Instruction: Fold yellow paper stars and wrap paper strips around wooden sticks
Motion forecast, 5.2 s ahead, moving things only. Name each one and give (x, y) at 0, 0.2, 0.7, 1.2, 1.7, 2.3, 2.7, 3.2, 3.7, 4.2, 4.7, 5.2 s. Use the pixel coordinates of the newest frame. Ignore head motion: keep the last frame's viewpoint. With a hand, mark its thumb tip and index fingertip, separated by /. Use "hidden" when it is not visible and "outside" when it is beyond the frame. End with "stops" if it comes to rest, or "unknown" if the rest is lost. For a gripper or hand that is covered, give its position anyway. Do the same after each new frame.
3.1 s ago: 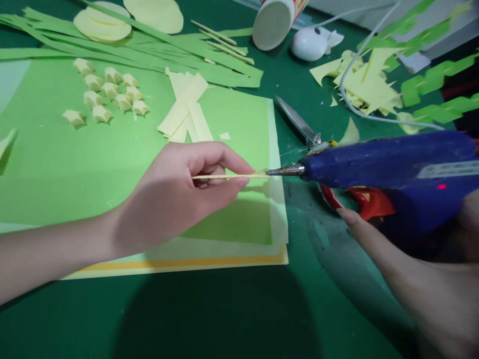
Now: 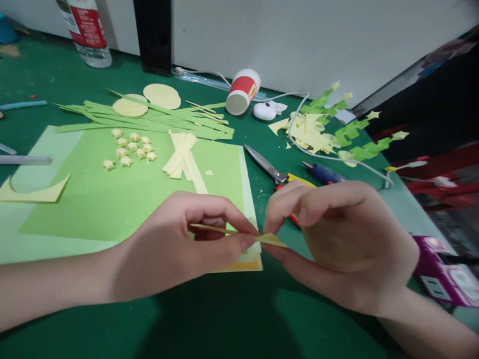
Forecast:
wooden stick wrapped in yellow paper: (238, 233) (238, 235) (238, 234) (236, 233) (237, 233) (223, 235) (221, 229) (223, 229) (225, 249) (227, 270) (224, 267) (217, 257)
left hand: (254, 239)/(252, 249) (255, 241)/(252, 251) (254, 238)/(252, 250) (254, 239)/(250, 249) (256, 239)/(251, 250) (236, 241)/(234, 257) (238, 237)/(228, 247) (240, 240)/(234, 248) (238, 264)/(234, 273) (228, 275)/(236, 292) (225, 271)/(230, 293) (221, 264)/(218, 283)
right hand: (271, 245)/(307, 236) (271, 245)/(308, 231) (272, 239)/(315, 248) (289, 240)/(307, 201) (266, 212)/(264, 215) (252, 223)/(249, 228) (298, 143)/(306, 158) (251, 213)/(248, 215) (242, 267)/(242, 273) (245, 296)/(238, 295) (234, 290)/(236, 297) (232, 282)/(234, 287)

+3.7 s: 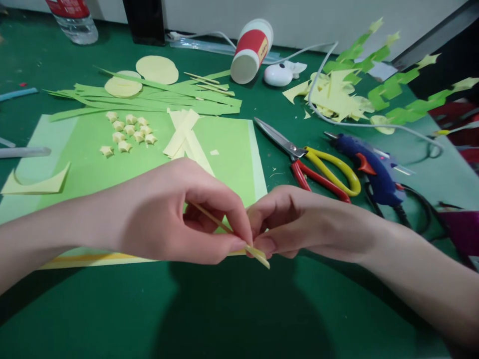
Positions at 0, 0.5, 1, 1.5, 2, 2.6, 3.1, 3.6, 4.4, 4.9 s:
wooden stick wrapped in yellow paper: (231, 232) (234, 254) (230, 252) (223, 240) (224, 229) (226, 209) (228, 189) (226, 191) (228, 193) (233, 197)
left hand: (246, 248)/(242, 257) (234, 260)/(245, 277) (231, 256)/(238, 278) (228, 248)/(225, 268) (233, 239)/(221, 257) (233, 214)/(235, 230) (241, 191)/(240, 214) (245, 192)/(241, 214) (243, 192)/(242, 216) (244, 196)/(246, 216)
right hand: (251, 251)/(251, 257) (255, 281)/(247, 280) (243, 275)/(245, 282) (241, 266)/(242, 271) (246, 252)/(244, 252) (252, 215)/(248, 233) (276, 206)/(266, 204) (260, 205)/(267, 209) (257, 208)/(265, 210) (272, 211)/(268, 205)

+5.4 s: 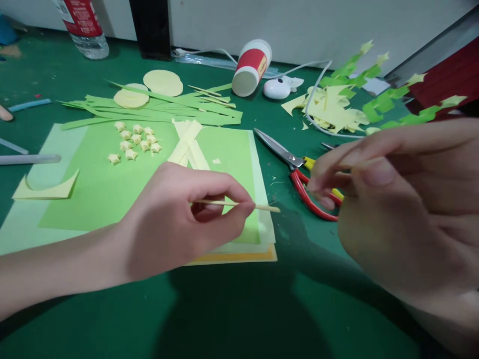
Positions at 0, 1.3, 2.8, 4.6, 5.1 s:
wooden stick wrapped in yellow paper: (236, 204) (209, 155) (219, 190) (240, 187) (236, 180)
left hand: (243, 210)/(245, 223) (220, 157)/(222, 165) (247, 192)/(252, 198) (246, 190)/(265, 206) (241, 178)/(254, 196)

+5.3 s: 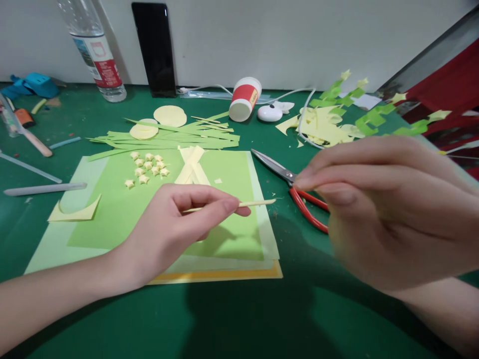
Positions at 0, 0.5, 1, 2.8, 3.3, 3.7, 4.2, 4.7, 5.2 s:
wooden stick wrapped in yellow paper: (231, 205) (227, 212) (231, 209) (235, 214) (226, 205) (224, 213) (227, 212) stops
left hand: (236, 202)/(248, 219) (237, 208)/(248, 235) (238, 202)/(251, 229) (239, 204)/(255, 238) (229, 201)/(241, 222) (231, 208)/(238, 225) (236, 211)/(236, 220) (238, 212)/(238, 222) (238, 213)/(239, 224)
right hand: (320, 178)/(303, 194) (255, 204)/(265, 220) (312, 176)/(319, 194) unknown

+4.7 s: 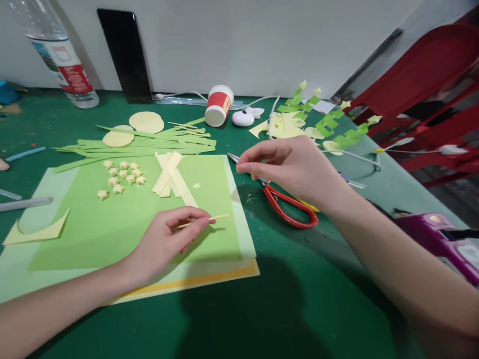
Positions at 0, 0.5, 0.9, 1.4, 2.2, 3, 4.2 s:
wooden stick wrapped in yellow paper: (203, 220) (204, 221) (204, 221) (205, 221) (206, 222) (205, 222) (208, 202)
left hand: (211, 218)/(214, 228) (211, 220)/(214, 230) (210, 221)/(214, 231) (210, 222)/(214, 231) (211, 221)/(215, 230) (210, 222)/(214, 231) (200, 211)/(202, 207)
right hand: (238, 167)/(240, 172) (242, 160)/(238, 177) (246, 156)/(248, 164) (271, 137)/(277, 134) (277, 134)/(275, 139) (269, 141)/(275, 142) (239, 199)/(239, 214)

